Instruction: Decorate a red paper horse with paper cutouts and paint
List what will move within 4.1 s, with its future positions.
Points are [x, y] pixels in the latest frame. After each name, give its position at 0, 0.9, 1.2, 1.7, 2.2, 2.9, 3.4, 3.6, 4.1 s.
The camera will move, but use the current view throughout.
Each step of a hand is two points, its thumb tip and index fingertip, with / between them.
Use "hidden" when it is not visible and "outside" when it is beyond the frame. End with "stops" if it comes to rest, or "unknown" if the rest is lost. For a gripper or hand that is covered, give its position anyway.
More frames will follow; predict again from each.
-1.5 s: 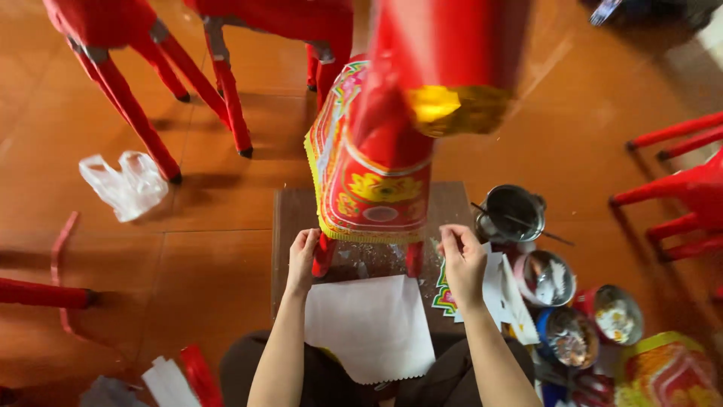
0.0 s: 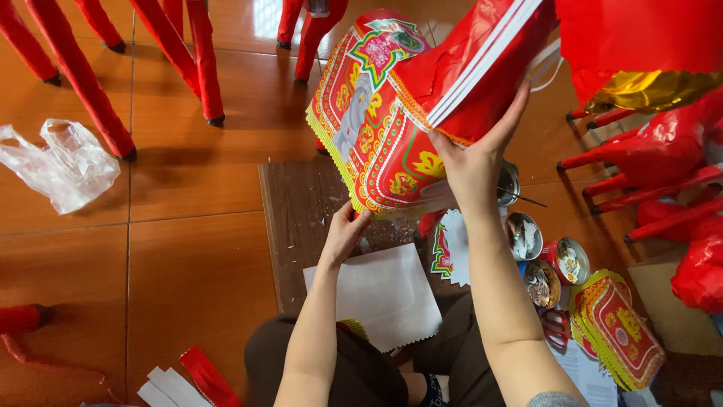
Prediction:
decorated red paper horse: [435, 107] [428, 112] [389, 122] [429, 121] [395, 111] [411, 120] [411, 120] [413, 135] [388, 119]
left hand: [370, 210]/[369, 210] [367, 241]/[351, 223] [344, 233]/[331, 214] [337, 258]/[319, 241] [342, 231]/[324, 209] [327, 286]/[313, 262] [340, 289]/[336, 281] [354, 239]/[340, 218] [357, 237]/[345, 230]
right hand: [428, 127]/[527, 88] [446, 209]/[491, 174] [409, 233]/[423, 213] [459, 205]/[452, 187] [422, 236]/[424, 208] [437, 269]/[437, 259] [424, 301]/[419, 298] [444, 244]/[458, 207] [446, 221]/[438, 194]

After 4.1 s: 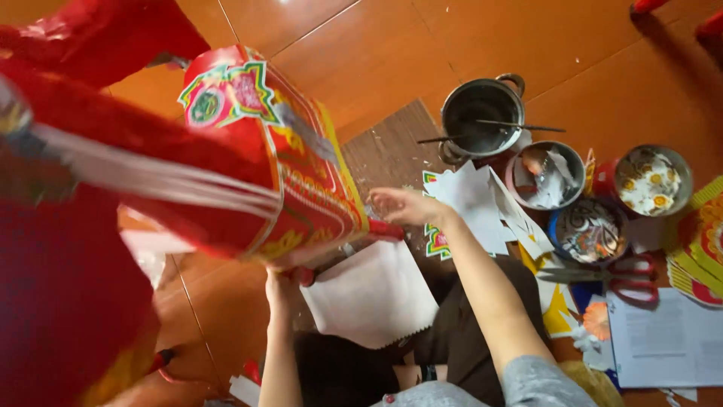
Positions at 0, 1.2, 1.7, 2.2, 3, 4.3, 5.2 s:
decorated red paper horse: [232, 181] [243, 199] [241, 185] [222, 204] [222, 204] [183, 224] [173, 222]
thin dark glue brush: [438, 139] [438, 139] [438, 139] [438, 139] hidden [382, 105] [216, 164]
right hand: [386, 221]/[370, 191] [328, 127]/[325, 117] [378, 168]/[377, 146] [438, 243]/[443, 259] [493, 162]/[494, 138] [411, 144]/[410, 130] [285, 172]/[258, 180]

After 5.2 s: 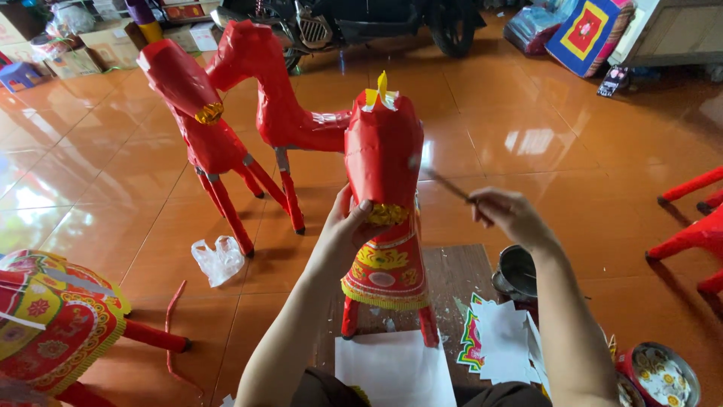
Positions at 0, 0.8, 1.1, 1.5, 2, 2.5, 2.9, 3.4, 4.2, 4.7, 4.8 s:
thin dark glue brush: [454, 190] [423, 142] [397, 146] [406, 163] [399, 160] [428, 183] [458, 193] [444, 231] [412, 269] [369, 281] [367, 281]
left hand: [370, 199]/[362, 176] [370, 207]/[376, 191] [366, 207]/[371, 196] [364, 206]/[371, 200] [360, 211]/[373, 199] [364, 216]/[372, 197] [364, 216]/[375, 196] [369, 211]/[372, 193] [366, 209]/[370, 192] [336, 197]/[372, 190] [332, 195]/[374, 192]
right hand: [479, 205]/[466, 203] [449, 135]/[444, 138] [415, 131]/[415, 129] [421, 151]/[420, 146] [417, 154]/[420, 157] [460, 175]/[461, 188] [489, 195]/[471, 194] [459, 253]/[449, 249] [411, 292]/[404, 289] [375, 301]/[367, 297] [375, 304]/[365, 302]

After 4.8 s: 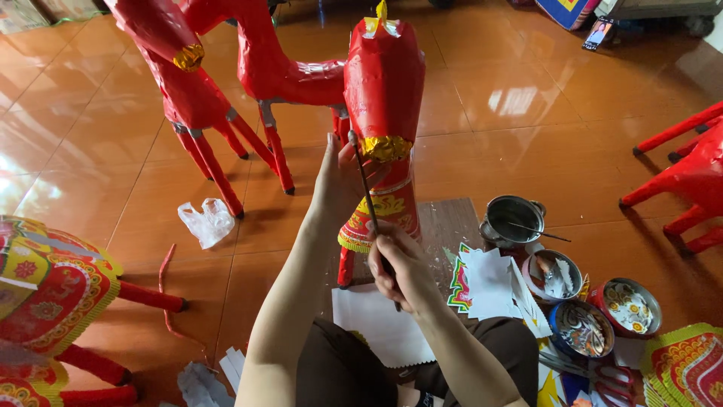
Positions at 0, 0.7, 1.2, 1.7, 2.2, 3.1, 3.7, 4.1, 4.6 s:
decorated red paper horse: [382, 158] [386, 162] [388, 160] [387, 160] [386, 163] [389, 169] [405, 169] [404, 165] [403, 159]
thin dark glue brush: [373, 217] [451, 234] [505, 237] [498, 240] [496, 259] [502, 246] [480, 200] [441, 163] [433, 161]
left hand: [332, 135]/[374, 132] [396, 186]/[388, 163] [399, 166]/[396, 160] [366, 185]/[361, 175] [373, 156]/[361, 145] [376, 169]/[385, 182] [390, 165]/[393, 181] [377, 167]/[379, 183] [377, 166]/[383, 181]
right hand: [381, 239]/[371, 238] [454, 257]/[445, 254] [500, 258]/[504, 246] [503, 254]/[501, 248] [496, 273]/[497, 264] [502, 271]/[501, 260] [487, 232]/[481, 222] [455, 198]/[449, 183] [448, 190]/[439, 180]

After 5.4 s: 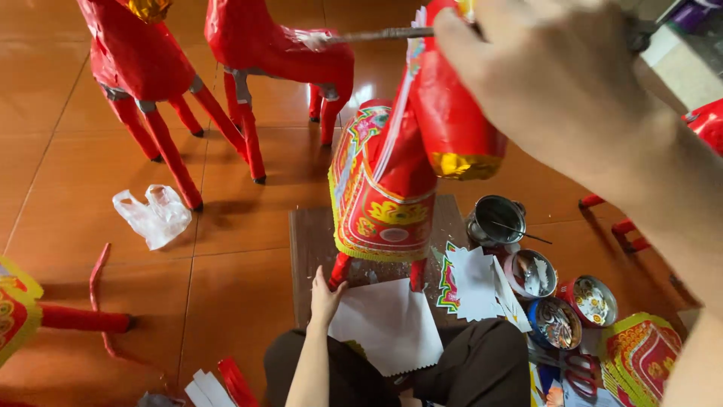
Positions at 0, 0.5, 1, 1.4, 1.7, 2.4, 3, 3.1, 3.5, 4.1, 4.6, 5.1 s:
decorated red paper horse: [395, 170] [410, 164] [410, 169] [412, 172] [412, 172] [415, 184] [415, 155] [415, 155] [413, 160] [394, 170] [384, 170] [374, 169]
thin dark glue brush: [424, 33] [394, 52] [372, 66] [358, 74] [363, 78] [344, 102] [354, 122] [355, 125] [361, 133] [467, 212] [498, 235] [501, 230]
left hand: [346, 282]/[319, 265] [344, 279]/[336, 272] [345, 279]/[336, 272] [343, 279]/[334, 271] [344, 279]/[335, 272] [347, 279]/[334, 270] [346, 279]/[333, 270] [346, 279]/[333, 270] [344, 280]/[331, 269] [349, 204]/[348, 187] [358, 177]/[367, 150] [365, 175]/[367, 150]
right hand: [479, 39]/[474, 42] [390, 83]/[391, 84] [362, 115]/[364, 115] [355, 128]/[360, 133] [355, 133]/[361, 139] [338, 135]/[345, 137] [349, 154]/[358, 155] [350, 154]/[360, 157] [349, 163]/[352, 160] [600, 256]/[601, 242] [494, 250]/[496, 239] [398, 257]/[412, 225]

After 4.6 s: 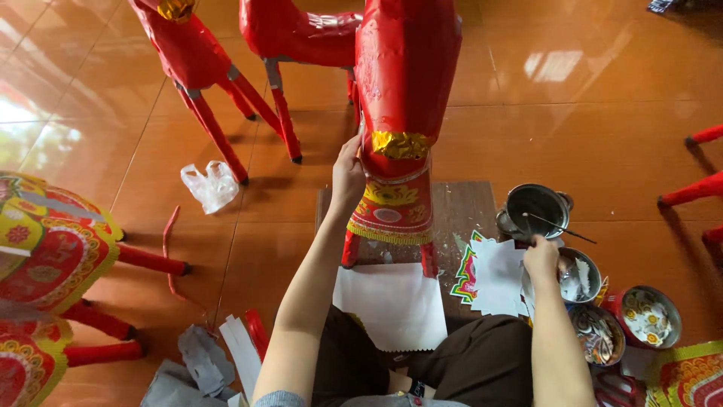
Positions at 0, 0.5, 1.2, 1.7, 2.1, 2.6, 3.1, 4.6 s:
decorated red paper horse: [393, 153] [386, 151] [391, 163] [395, 181] [400, 166] [404, 164] [403, 154] [358, 142]
left hand: [355, 159]/[364, 132] [360, 156]/[363, 131] [327, 195]/[332, 174] [363, 250]/[360, 239] [363, 245]/[357, 232] [360, 236]/[350, 232] [317, 266]/[309, 257] [359, 242]/[347, 234]
right hand: [529, 246]/[533, 234] [407, 241]/[426, 211] [412, 249]/[430, 224] [416, 253]/[423, 237] [417, 247]/[424, 232] [417, 244]/[429, 228] [449, 288]/[455, 278] [432, 249]/[431, 230]

